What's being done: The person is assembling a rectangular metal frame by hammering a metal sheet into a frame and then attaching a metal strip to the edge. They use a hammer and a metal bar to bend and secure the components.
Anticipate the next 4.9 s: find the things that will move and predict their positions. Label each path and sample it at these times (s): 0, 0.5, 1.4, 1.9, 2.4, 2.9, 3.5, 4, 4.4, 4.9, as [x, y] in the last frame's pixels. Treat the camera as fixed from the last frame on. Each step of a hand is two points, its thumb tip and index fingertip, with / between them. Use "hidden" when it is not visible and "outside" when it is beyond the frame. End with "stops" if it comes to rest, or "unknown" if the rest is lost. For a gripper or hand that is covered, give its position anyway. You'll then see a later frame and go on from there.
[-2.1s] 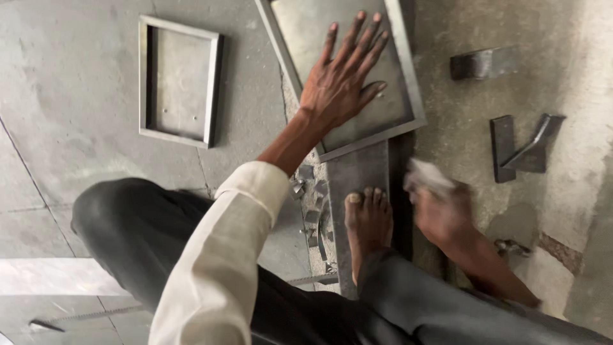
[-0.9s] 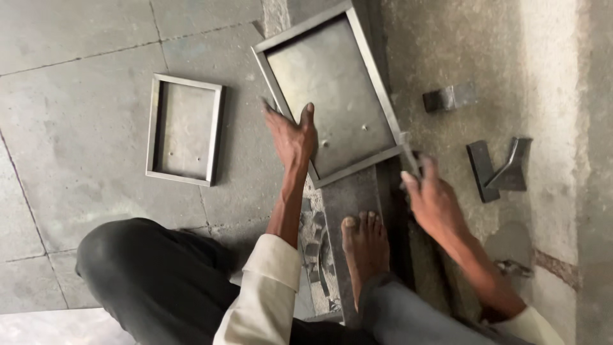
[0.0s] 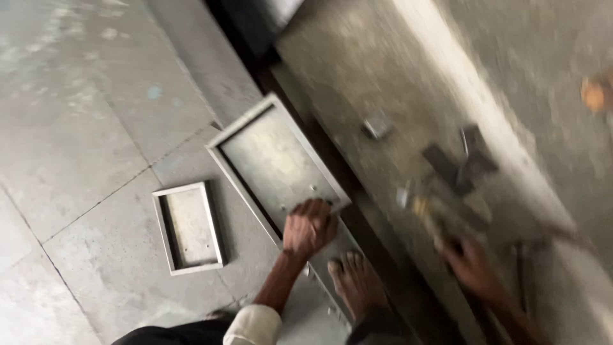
large rectangular metal tray: [279, 174] [276, 162] [266, 166] [286, 176] [293, 213] [311, 211] [304, 212] [283, 159] [294, 162] [279, 157]
wooden-handled hammer with yellow collar: [436, 228] [426, 194] [424, 248] [417, 215] [374, 181] [348, 179] [353, 165] [323, 154] [370, 168] [402, 213]
left hand: [336, 212]/[327, 208] [333, 212]/[324, 209] [319, 202]/[307, 199] [269, 182]/[257, 193] [265, 175]/[244, 168] [268, 173]/[258, 174] [277, 157]/[271, 153] [268, 174]/[242, 176] [271, 168]/[255, 172] [262, 172]/[236, 182]
right hand: [438, 246]/[449, 241] [407, 223]/[419, 197] [422, 254]/[432, 236] [423, 231]/[423, 220] [382, 198]/[374, 175] [347, 180]/[336, 164] [370, 179]/[367, 155] [344, 161]/[323, 140] [397, 173]/[384, 149] [409, 210]/[407, 187]

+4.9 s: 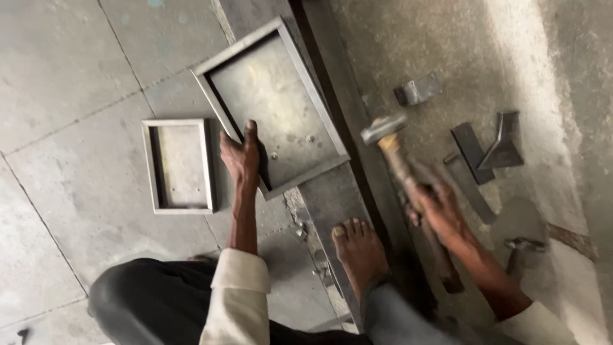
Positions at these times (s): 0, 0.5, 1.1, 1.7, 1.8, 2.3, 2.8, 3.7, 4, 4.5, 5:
large rectangular metal tray: [272, 108] [268, 98] [277, 111] [269, 136] [277, 138] [298, 179] [283, 163] [306, 164] [297, 167] [300, 162] [292, 164]
wooden-handled hammer with yellow collar: [407, 182] [437, 162] [396, 189] [429, 178] [431, 175] [399, 147] [393, 175] [330, 168] [361, 235] [473, 191] [437, 230]
left hand: [252, 122]/[220, 130] [253, 123]/[230, 131] [254, 122]/[242, 136] [299, 110]/[313, 102] [316, 138]/[322, 117] [270, 119]/[259, 113] [254, 106]/[245, 103] [245, 106]/[243, 136] [239, 104]/[235, 129] [237, 102]/[239, 134] [235, 98]/[236, 125]
right hand: [410, 180]/[409, 157] [420, 186]/[421, 166] [396, 203]/[397, 182] [425, 186]/[431, 169] [424, 186]/[432, 168] [386, 156]/[386, 125] [381, 198]/[382, 164] [317, 179]/[323, 150] [358, 250]/[354, 219] [453, 221]/[460, 188] [432, 247]/[437, 226]

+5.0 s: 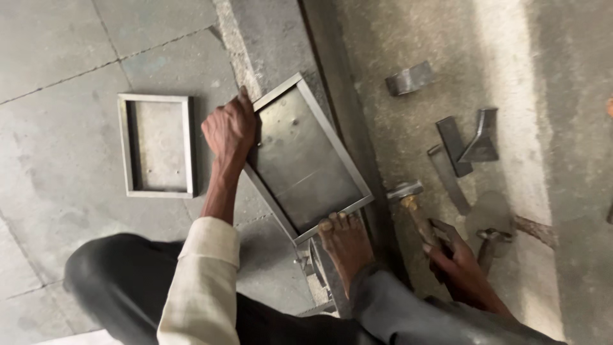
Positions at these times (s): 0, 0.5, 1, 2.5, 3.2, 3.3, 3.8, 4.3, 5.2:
large rectangular metal tray: [296, 159] [309, 167] [275, 172] [287, 164] [284, 152] [286, 160] [285, 155] [287, 158] [284, 152]
flat metal bar with hooked end: [448, 179] [448, 179] [429, 179] [344, 110] [360, 100] [358, 106] [343, 113] [361, 101] [358, 132]
wooden-handled hammer with yellow collar: [426, 230] [441, 233] stops
left hand: [244, 89]/[242, 117] [241, 140]/[225, 143] [262, 135]/[227, 116] [277, 55]/[244, 55] [275, 50]/[240, 47] [276, 51]/[245, 53] stops
right hand: [426, 245]/[430, 225] [464, 167]/[474, 162] [417, 167]/[427, 149] [344, 140]/[358, 130] [371, 133]/[364, 112] [373, 129]/[363, 114] [360, 150]/[352, 128] [375, 132]/[357, 111] [364, 166]/[354, 145]

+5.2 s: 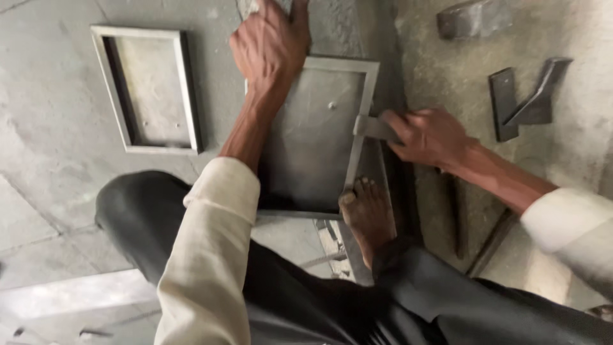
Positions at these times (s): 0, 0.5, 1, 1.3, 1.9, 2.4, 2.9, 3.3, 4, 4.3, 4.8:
large rectangular metal tray: [306, 136] [312, 146] [296, 129] [306, 132] [311, 134] [305, 122] [306, 140] [307, 114] [321, 114] [321, 109] [320, 121]
flat metal bar with hooked end: [421, 137] [420, 153] [428, 81] [436, 84] [436, 146] [422, 151] [424, 126] [421, 150] [444, 124] [443, 110] [428, 166]
left hand: [307, 11]/[264, 7] [305, 14]/[266, 13] [277, 33]/[247, 39] [285, 40]/[257, 45] [285, 43]/[276, 42] [280, 37]/[273, 44] [279, 51]/[267, 48] [285, 72]/[266, 69] [298, 57]/[273, 45] [296, 60]/[270, 47] [301, 56]/[273, 46]
right hand: [397, 152]/[387, 128] [397, 155]/[390, 129] [406, 88]/[394, 72] [400, 98]/[394, 70] [417, 143]/[402, 119] [395, 163]/[389, 132] [392, 130]/[398, 100] [404, 151]/[388, 117] [418, 115]/[394, 95] [415, 121]/[409, 97] [419, 155]/[400, 128]

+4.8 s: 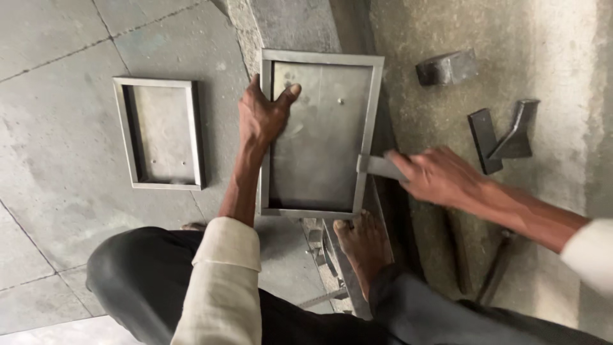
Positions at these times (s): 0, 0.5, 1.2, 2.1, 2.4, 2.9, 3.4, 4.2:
large rectangular metal tray: [317, 134] [318, 107] [320, 98] [315, 105] [316, 111] [311, 132] [315, 131] [315, 127]
flat metal bar with hooked end: [421, 175] [418, 163] [427, 190] [422, 174] [418, 180] [416, 116] [411, 128] [411, 158]
left hand: [298, 75]/[272, 67] [295, 74]/[277, 72] [299, 60]/[274, 56] [294, 50]/[247, 42] [294, 51]/[244, 42] [299, 74]/[251, 59] [299, 76]/[262, 63] [298, 78]/[257, 66]
right hand: [412, 165]/[392, 141] [400, 182]/[394, 155] [420, 190]/[405, 178] [408, 173]/[390, 154] [406, 162]/[394, 152] [401, 121]/[397, 96] [393, 117]/[404, 97] [403, 148]/[381, 128]

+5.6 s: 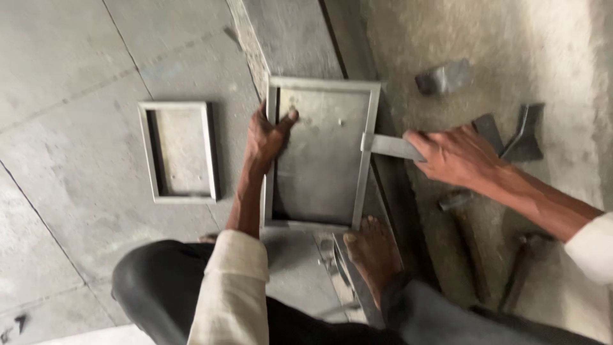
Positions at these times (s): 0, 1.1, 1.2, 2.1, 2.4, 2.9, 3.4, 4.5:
large rectangular metal tray: [318, 154] [314, 184] [322, 186] [316, 180] [290, 198] [301, 194] [298, 200] [301, 194]
flat metal bar with hooked end: [429, 152] [426, 133] [411, 143] [381, 82] [383, 119] [396, 129] [400, 138] [402, 161]
left hand: [296, 108]/[287, 100] [363, 174]/[369, 160] [333, 140]/[334, 130] [283, 90]/[275, 106] [293, 102]/[267, 87] [302, 92]/[292, 114] [301, 100]/[279, 98] [300, 89]/[286, 92]
right hand: [418, 157]/[410, 133] [407, 132]/[405, 111] [391, 135]/[388, 134] [340, 108]/[355, 92] [343, 124]/[355, 109] [359, 141]/[375, 130] [370, 146]/[383, 136] [392, 169]/[382, 149]

